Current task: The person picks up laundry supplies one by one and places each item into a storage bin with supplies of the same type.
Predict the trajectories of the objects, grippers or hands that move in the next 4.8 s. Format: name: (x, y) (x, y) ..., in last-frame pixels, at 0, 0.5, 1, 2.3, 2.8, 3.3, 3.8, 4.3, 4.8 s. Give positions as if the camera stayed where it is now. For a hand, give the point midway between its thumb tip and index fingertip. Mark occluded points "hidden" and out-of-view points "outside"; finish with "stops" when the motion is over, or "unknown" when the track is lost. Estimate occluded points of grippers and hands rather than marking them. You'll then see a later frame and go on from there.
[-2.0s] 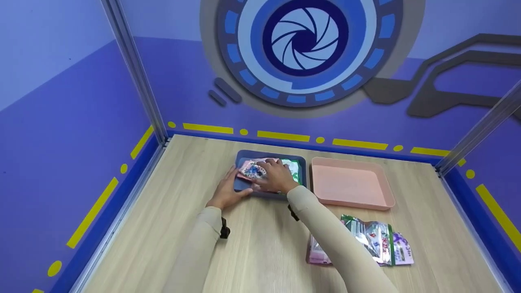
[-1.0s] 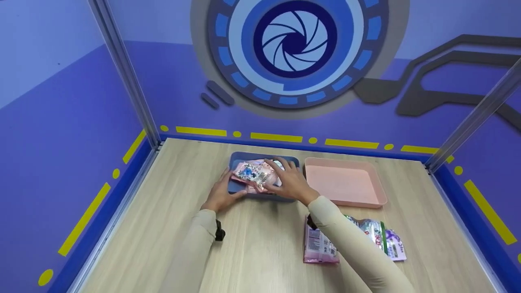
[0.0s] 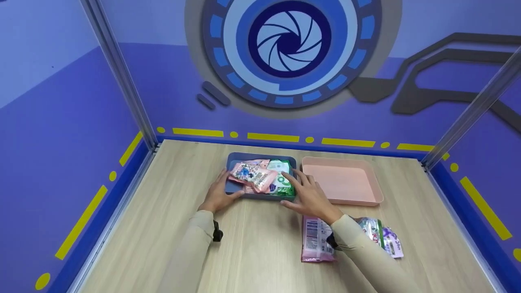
right hand: (284, 190) (292, 198) (297, 207) (305, 233) (310, 244) stops

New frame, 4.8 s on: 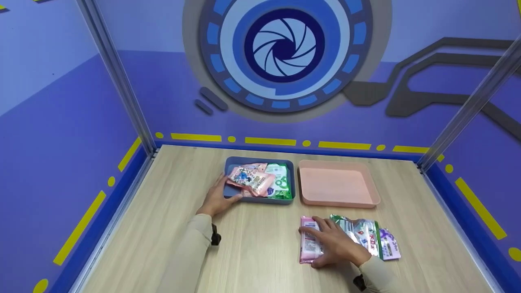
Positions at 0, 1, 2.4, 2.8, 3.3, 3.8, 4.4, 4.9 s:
pink pouch with barcode label: (313, 240) (314, 239) (315, 236) (316, 236) (316, 235) (315, 227) (311, 214) (304, 203)
right hand: (308, 249) (308, 248) (311, 244) (312, 243) (312, 241) (310, 235) (306, 222) (299, 211)

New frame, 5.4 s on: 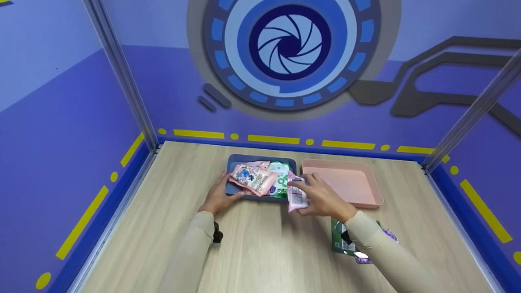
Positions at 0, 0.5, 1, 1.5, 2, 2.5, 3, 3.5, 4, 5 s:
pink pouch with barcode label: (298, 193) (290, 186) (285, 180) (281, 176) (279, 175) (278, 174) stops
right hand: (293, 201) (285, 192) (282, 187) (279, 184) (277, 180) (275, 179) (275, 178) (274, 177) (272, 180) (272, 182)

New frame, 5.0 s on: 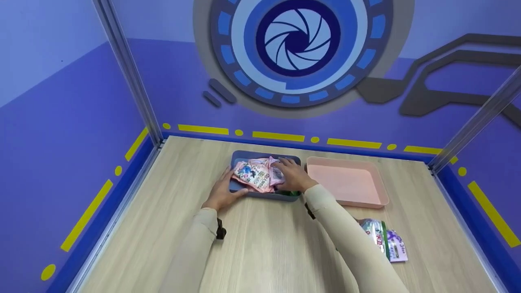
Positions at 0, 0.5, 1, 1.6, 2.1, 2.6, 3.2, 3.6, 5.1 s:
right hand: (276, 179) (275, 181) (276, 181) (280, 180) (292, 180) (307, 186) (325, 196) (335, 205) (355, 240)

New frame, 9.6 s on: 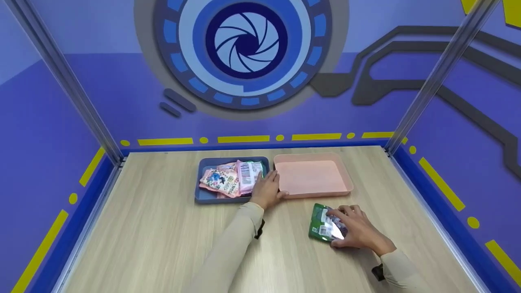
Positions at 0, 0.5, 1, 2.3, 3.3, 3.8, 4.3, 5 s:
green and silver foil pouch: (332, 225) (333, 222) (332, 217) (319, 187) (313, 182) (311, 181) (310, 179) (303, 175)
right hand: (331, 229) (332, 227) (332, 221) (320, 194) (316, 189) (315, 188) (313, 187) (307, 179)

